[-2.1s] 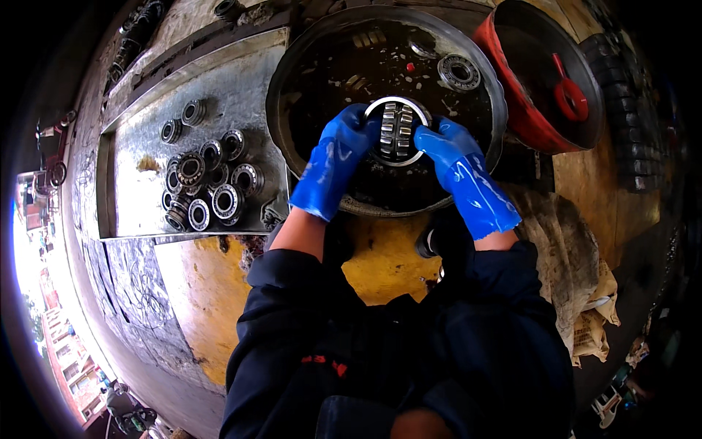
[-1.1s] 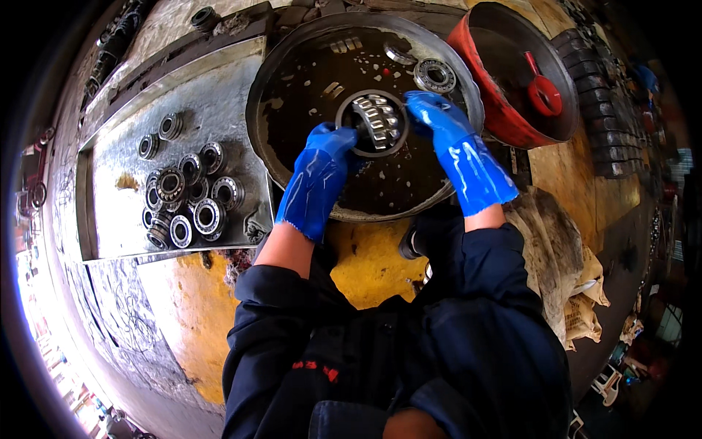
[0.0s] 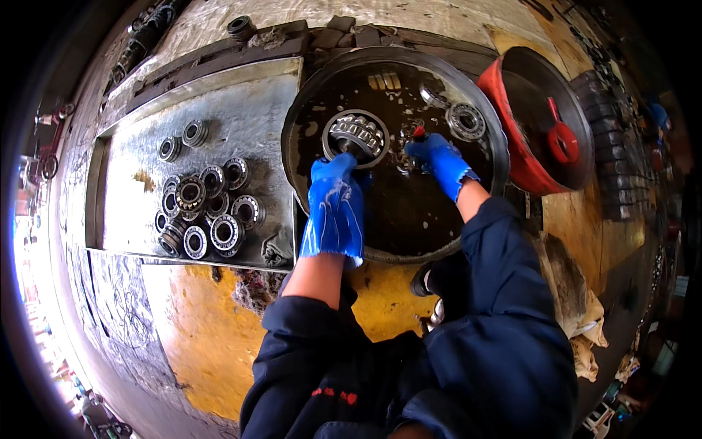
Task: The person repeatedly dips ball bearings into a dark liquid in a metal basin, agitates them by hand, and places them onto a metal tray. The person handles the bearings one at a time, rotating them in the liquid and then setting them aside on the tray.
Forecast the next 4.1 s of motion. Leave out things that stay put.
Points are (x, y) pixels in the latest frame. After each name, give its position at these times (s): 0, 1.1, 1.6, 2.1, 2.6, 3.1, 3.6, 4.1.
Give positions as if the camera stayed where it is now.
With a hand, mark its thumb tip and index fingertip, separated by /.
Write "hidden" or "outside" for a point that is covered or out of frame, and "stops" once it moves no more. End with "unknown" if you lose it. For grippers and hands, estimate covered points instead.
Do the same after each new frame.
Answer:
large steel roller bearing: (355, 138) (362, 165) (368, 157) (364, 156) (370, 150) (396, 148) (413, 156) (426, 159)
brush with red-tipped handle: (417, 137) (434, 139) (446, 159) (409, 155) (451, 148) (449, 152) (456, 148) (472, 146)
left hand: (355, 160)/(354, 152) (354, 171)/(344, 165) (357, 171)/(355, 166) (363, 182)/(365, 169) (365, 161)/(362, 154) (380, 159)/(378, 141) (389, 156)/(382, 136) (405, 164)/(409, 152)
right hand: (408, 146)/(416, 149) (446, 130)/(437, 132) (436, 158)/(441, 161) (423, 141)/(414, 141) (433, 144)/(433, 148) (430, 138)/(415, 143) (438, 145)/(433, 136) (442, 141)/(449, 125)

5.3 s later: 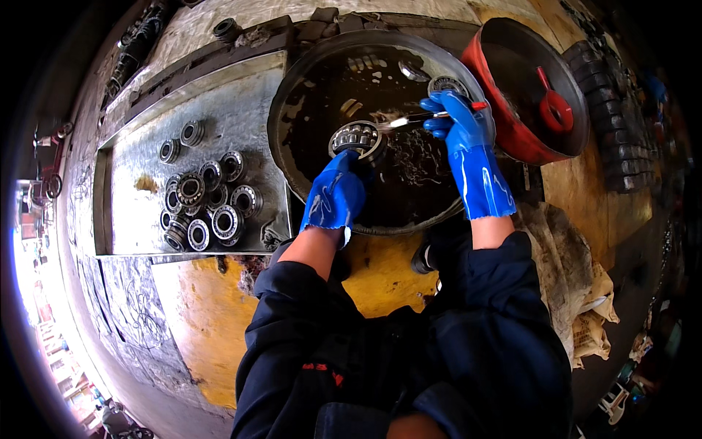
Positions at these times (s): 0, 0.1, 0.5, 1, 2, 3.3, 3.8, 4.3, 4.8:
large steel roller bearing: (358, 145) (358, 147) (375, 152) (380, 159) (373, 155) (380, 129) (384, 148) (381, 143) (384, 133)
brush with red-tipped handle: (426, 116) (405, 125) (410, 126) (407, 125) (400, 115) hidden hidden (417, 120) (417, 120)
left hand: (363, 172)/(363, 154) (362, 174)/(363, 155) (379, 179)/(376, 163) (379, 169)/(370, 164) (369, 161)/(365, 165) (378, 145)/(363, 126) (381, 164)/(373, 141) (367, 136)/(362, 122) (373, 136)/(369, 129)
right hand: (444, 97)/(432, 98) (426, 102)/(412, 103) (421, 103)/(409, 107) (416, 103)/(406, 105) (413, 101)/(400, 102) (404, 123)/(393, 122) (404, 133)/(397, 115) (400, 143)/(400, 146) (409, 135)/(416, 140)

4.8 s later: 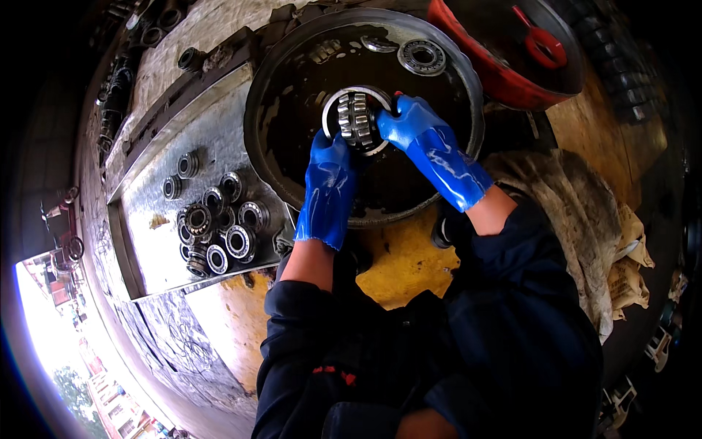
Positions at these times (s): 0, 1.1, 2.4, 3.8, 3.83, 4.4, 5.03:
large steel roller bearing: (358, 121) (401, 158) (422, 163) (408, 163) (408, 160) (409, 159) (382, 137)
left hand: (347, 127)/(343, 120) (315, 110)/(302, 99) (276, 107)/(293, 89) (267, 116)/(289, 91) (266, 119)/(287, 92) (256, 134)/(280, 99) (274, 124)/(293, 101)
right hand: (381, 116)/(394, 118) (402, 160)/(409, 151) (417, 162)/(420, 154) (410, 167)/(413, 158) (409, 166)/(414, 158) (403, 162)/(411, 154) (395, 127)/(408, 120)

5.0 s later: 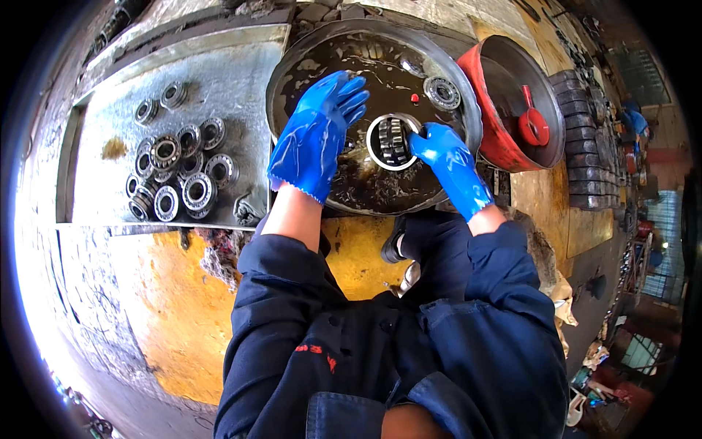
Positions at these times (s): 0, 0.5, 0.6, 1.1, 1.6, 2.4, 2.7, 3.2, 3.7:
large steel roller bearing: (394, 142) (406, 120) (407, 119) (389, 126) (387, 129) (396, 130) (418, 126) (413, 126) (404, 131)
left hand: (332, 82)/(350, 74) (346, 98)/(353, 101) (348, 94)/(359, 105) (352, 83)/(381, 101) (368, 94)/(376, 101) (377, 103)/(382, 109) (403, 131)/(405, 118) (393, 104)/(402, 105) (409, 116)/(406, 110)
right hand: (412, 138)/(420, 137) (428, 124)/(422, 125) (429, 123)/(421, 124) (420, 130)/(412, 134) (434, 111)/(409, 119) (422, 102)/(394, 105) (433, 100)/(404, 101) (429, 107)/(401, 109) (437, 105)/(417, 111)

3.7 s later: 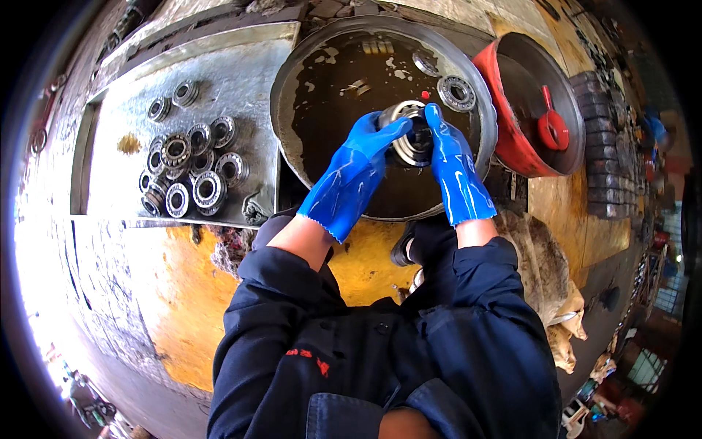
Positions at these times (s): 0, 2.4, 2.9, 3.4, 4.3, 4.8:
large steel roller bearing: (409, 134) (378, 130) (377, 130) (390, 134) (263, 142) (205, 153)
right hand: (446, 105)/(425, 112) (421, 110)/(405, 118) (418, 111)/(401, 119) (417, 112)/(398, 119) (400, 124)/(395, 132) (387, 151)/(395, 153)

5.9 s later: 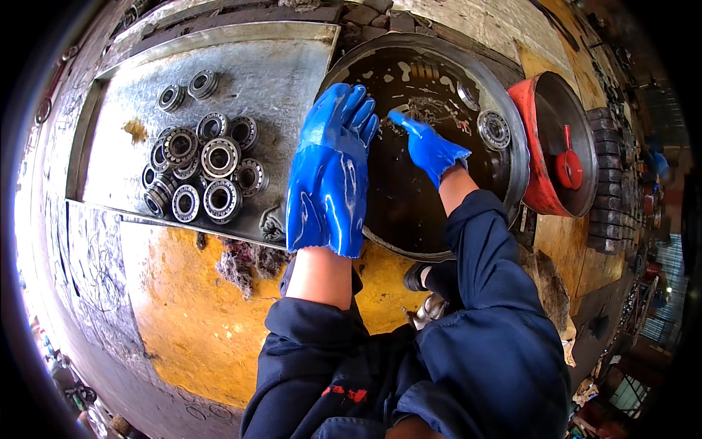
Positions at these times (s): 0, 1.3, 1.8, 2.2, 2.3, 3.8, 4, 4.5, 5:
steel roller bearing: hidden (430, 191) (436, 197) (436, 197) (435, 199) (438, 206) stops
left hand: (333, 120)/(347, 106) (327, 101)/(344, 78) (335, 90)/(348, 75) (324, 100)/(341, 77) (319, 102)/(339, 78) (333, 92)/(352, 77) unknown
right hand: (416, 135)/(392, 117) (423, 195)/(424, 192) (421, 205)/(433, 205) (424, 210)/(434, 199) (423, 210)/(432, 197) (440, 212)/(446, 202) (437, 215)/(442, 207) (441, 215)/(444, 207) (446, 215)/(446, 204)

